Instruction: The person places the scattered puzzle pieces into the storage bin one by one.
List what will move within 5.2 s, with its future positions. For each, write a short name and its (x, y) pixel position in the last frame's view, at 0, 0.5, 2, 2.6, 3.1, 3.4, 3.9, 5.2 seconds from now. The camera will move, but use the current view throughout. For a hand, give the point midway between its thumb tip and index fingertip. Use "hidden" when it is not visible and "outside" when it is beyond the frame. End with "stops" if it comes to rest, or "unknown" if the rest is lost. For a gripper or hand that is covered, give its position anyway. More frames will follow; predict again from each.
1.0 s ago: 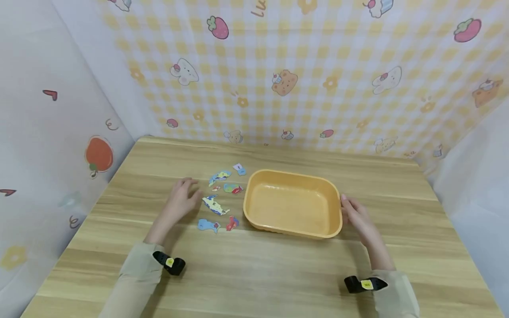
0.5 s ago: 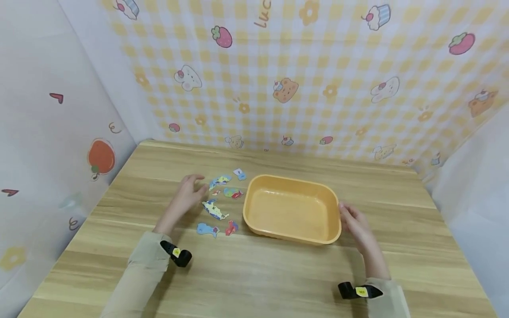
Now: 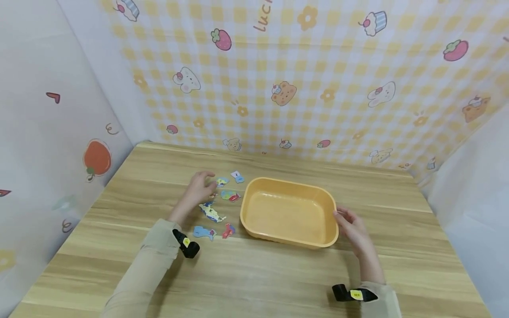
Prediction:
small blue and white puzzle piece: (237, 177) (237, 177) (237, 177) (239, 179) (239, 178) (238, 179) (239, 173) (246, 162)
left hand: (212, 179) (212, 169) (235, 175) (233, 178) (232, 177) (230, 175) (231, 172) (237, 159)

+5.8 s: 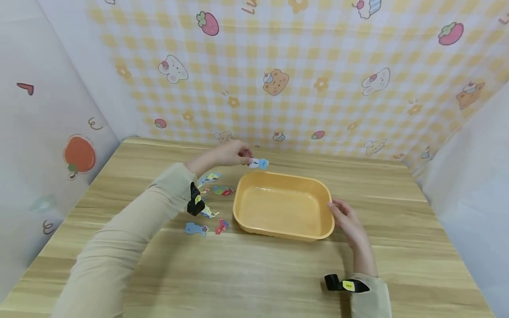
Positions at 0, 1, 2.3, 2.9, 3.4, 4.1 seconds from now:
small blue and white puzzle piece: (258, 163) (291, 185) (303, 198) stops
left hand: (249, 161) (281, 183) (292, 196) (293, 195) (295, 194) (265, 169)

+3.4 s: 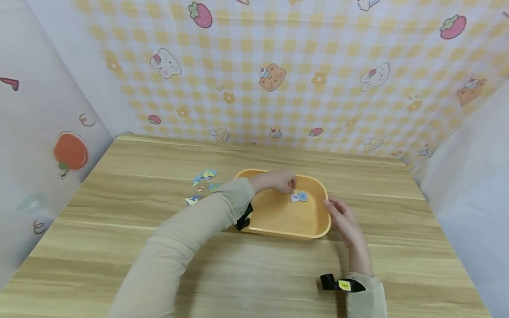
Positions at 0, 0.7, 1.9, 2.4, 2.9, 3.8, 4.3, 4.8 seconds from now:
blue and yellow puzzle piece: (205, 177) (205, 177) (205, 177) (205, 177) (205, 175) (206, 175) (201, 173) (216, 164)
left hand: (291, 192) (261, 167) (199, 167) (192, 175) (192, 182) (191, 181) (188, 177) (200, 169)

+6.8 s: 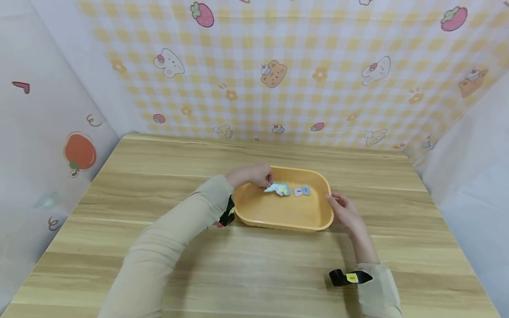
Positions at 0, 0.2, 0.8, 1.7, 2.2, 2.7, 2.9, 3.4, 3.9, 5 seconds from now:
green and red puzzle piece: (222, 185) (222, 185) (222, 185) (222, 185) (222, 185) (222, 185) (222, 185) (222, 185) (222, 183) (219, 171)
left hand: (267, 187) (264, 188) (267, 186) (262, 172) (231, 160) (216, 173) (214, 179) (215, 186) (214, 185) (209, 173)

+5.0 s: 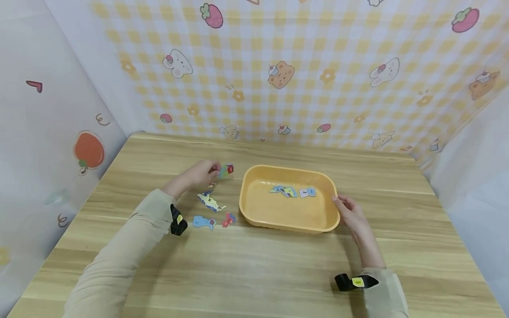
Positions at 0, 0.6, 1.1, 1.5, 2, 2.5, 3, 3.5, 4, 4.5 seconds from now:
green and red puzzle piece: (226, 170) (232, 164) (242, 161) (250, 164) (261, 180) (263, 187) (263, 189) stops
left hand: (215, 173) (223, 168) (233, 168) (241, 171) (253, 185) (253, 188) (252, 189) (257, 185) (251, 173) (219, 179)

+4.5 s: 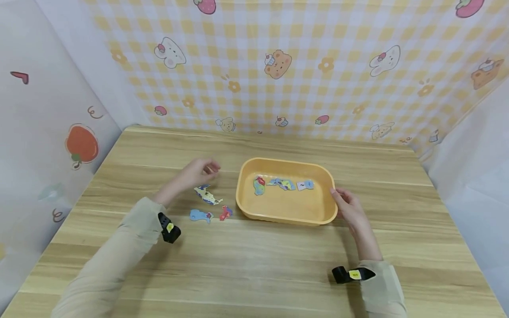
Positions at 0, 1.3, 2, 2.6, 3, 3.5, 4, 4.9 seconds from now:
large yellow puzzle piece with blue edges: (207, 195) (212, 198) (214, 196) (211, 186) (216, 176) (238, 171) (258, 178) (278, 197)
left hand: (215, 173) (203, 195) (203, 194) (198, 187) (202, 179) (226, 170) (249, 175) (272, 189)

